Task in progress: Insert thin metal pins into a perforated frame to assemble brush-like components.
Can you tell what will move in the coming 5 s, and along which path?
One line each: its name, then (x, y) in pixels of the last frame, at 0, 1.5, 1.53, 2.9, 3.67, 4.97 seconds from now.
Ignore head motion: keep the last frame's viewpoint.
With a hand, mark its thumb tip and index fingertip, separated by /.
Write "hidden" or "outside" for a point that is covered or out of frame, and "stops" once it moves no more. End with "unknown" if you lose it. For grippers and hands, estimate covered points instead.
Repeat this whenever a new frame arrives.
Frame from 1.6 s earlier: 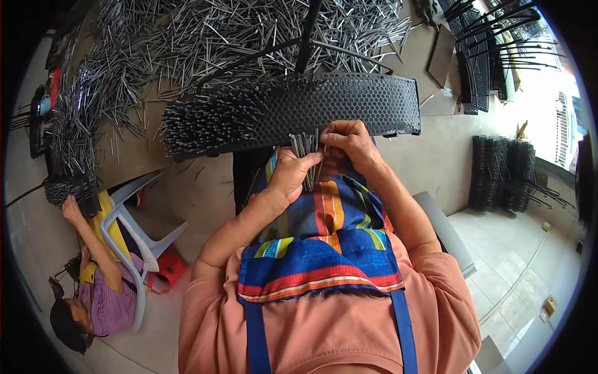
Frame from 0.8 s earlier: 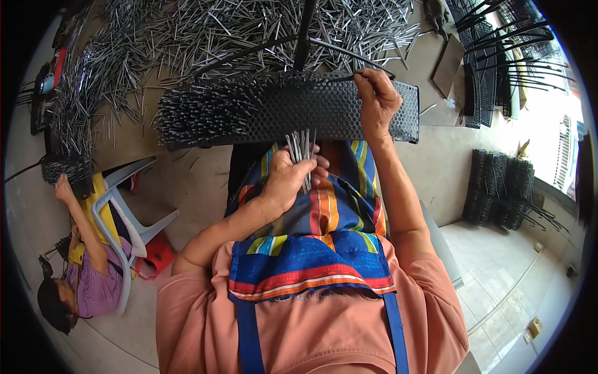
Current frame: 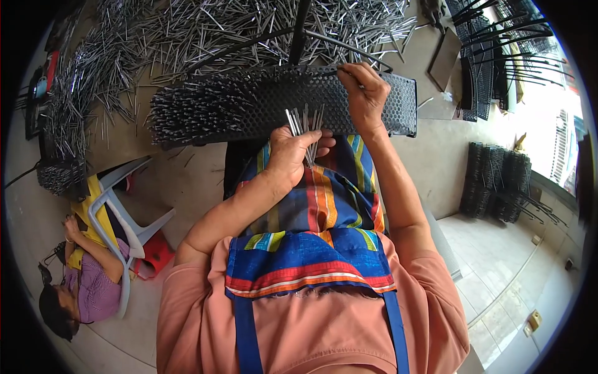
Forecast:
bundle of thin metal pins: (306, 131) (315, 126) (315, 126) (298, 134) (309, 156) (305, 133)
left hand: (320, 131)/(321, 124) (326, 125)/(329, 118) (327, 126)/(330, 118) (311, 121)/(317, 119) (312, 173)/(319, 164) (314, 139)/(317, 131)
right hand: (343, 74)/(342, 68) (363, 70)/(366, 65) (362, 71)/(365, 66) (339, 96)/(341, 99) (343, 75)/(344, 71) (342, 83)/(339, 76)

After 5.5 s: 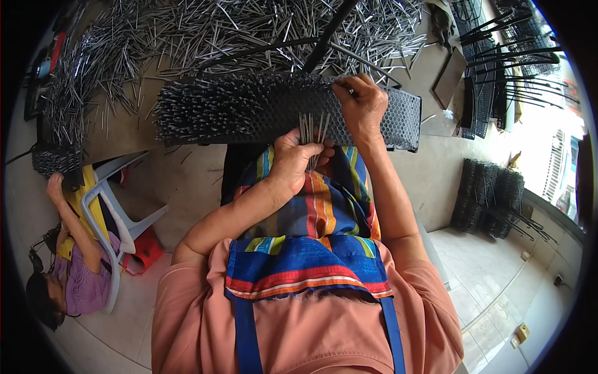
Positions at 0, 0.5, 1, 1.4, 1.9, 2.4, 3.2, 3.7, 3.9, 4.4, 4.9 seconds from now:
bundle of thin metal pins: (312, 137) (309, 130) (310, 128) (310, 128) (315, 131) (317, 132) (314, 132) (309, 139) (290, 138) (295, 138) (294, 134)
left hand: (322, 145)/(324, 135) (318, 139)/(320, 128) (319, 136)/(321, 127) (319, 134)/(321, 125) (321, 134)/(327, 127) (325, 137)/(329, 131) (321, 137)/(325, 128) (321, 141)/(325, 135) (299, 138)/(306, 130) (299, 141)/(305, 131) (299, 135)/(306, 127)
right hand: (340, 88)/(344, 80) (342, 90)/(342, 83) (344, 84)/(344, 77) (340, 95)/(341, 86) (371, 86)/(372, 83) (368, 88)/(368, 83) (352, 83)/(354, 78) (325, 117)/(327, 116) (340, 90)/(340, 89) (319, 93)/(319, 88) (308, 95)/(310, 91)

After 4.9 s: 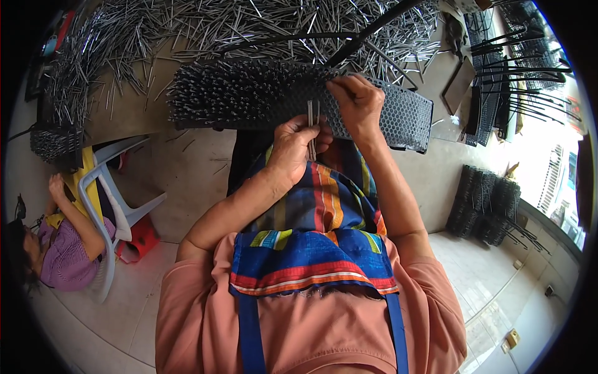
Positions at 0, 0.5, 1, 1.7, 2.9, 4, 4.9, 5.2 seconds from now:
left hand: (317, 128)/(325, 120) (317, 125)/(327, 127) (321, 128)/(331, 125) (328, 125)/(337, 120) (266, 30)/(267, 10) (244, 11)/outside outside outside
right hand: (331, 89)/(333, 85) (366, 81)/(367, 80) (365, 85)/(368, 81) (350, 84)/(352, 78) (358, 120)/(362, 105) (353, 119)/(356, 110) (403, 36)/(396, 37) outside

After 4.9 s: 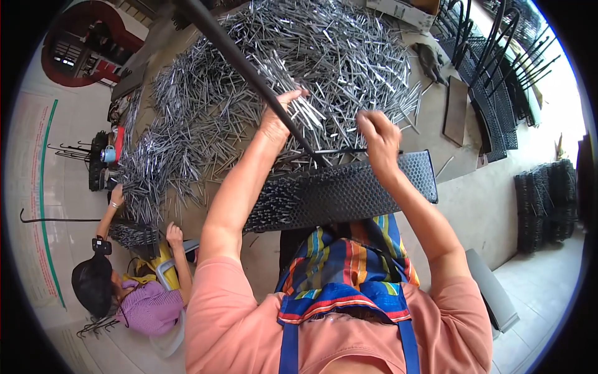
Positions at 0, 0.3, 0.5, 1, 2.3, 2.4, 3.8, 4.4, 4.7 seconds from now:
thick bundle of thin metal pins: (288, 92) (295, 71) (302, 69) (301, 87) (299, 234) (308, 236) (330, 243) (317, 245) (313, 239)
left hand: (295, 93)/(293, 87) (318, 73)/(306, 66) (322, 72)/(308, 66) (314, 83)/(310, 81) (309, 228)/(315, 224) (318, 232)/(322, 226) (340, 248)/(342, 238) (330, 249)/(330, 239) (325, 247)/(325, 237)
right hand: (356, 119)/(356, 119) (328, 68)/(315, 79) (318, 69)/(309, 81) (321, 71)/(309, 83) (327, 245)/(334, 255) (325, 244)/(336, 247) (341, 234)/(343, 239) (349, 204)/(349, 206) (325, 186)/(323, 184)

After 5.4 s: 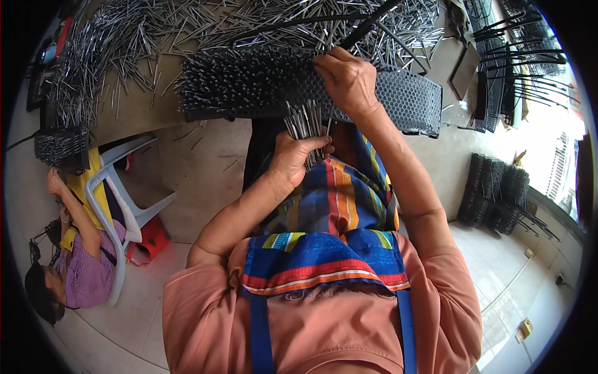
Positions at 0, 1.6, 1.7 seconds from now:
right hand: (320, 66)/(322, 60) (345, 71)/(347, 66) (343, 71)/(345, 66)

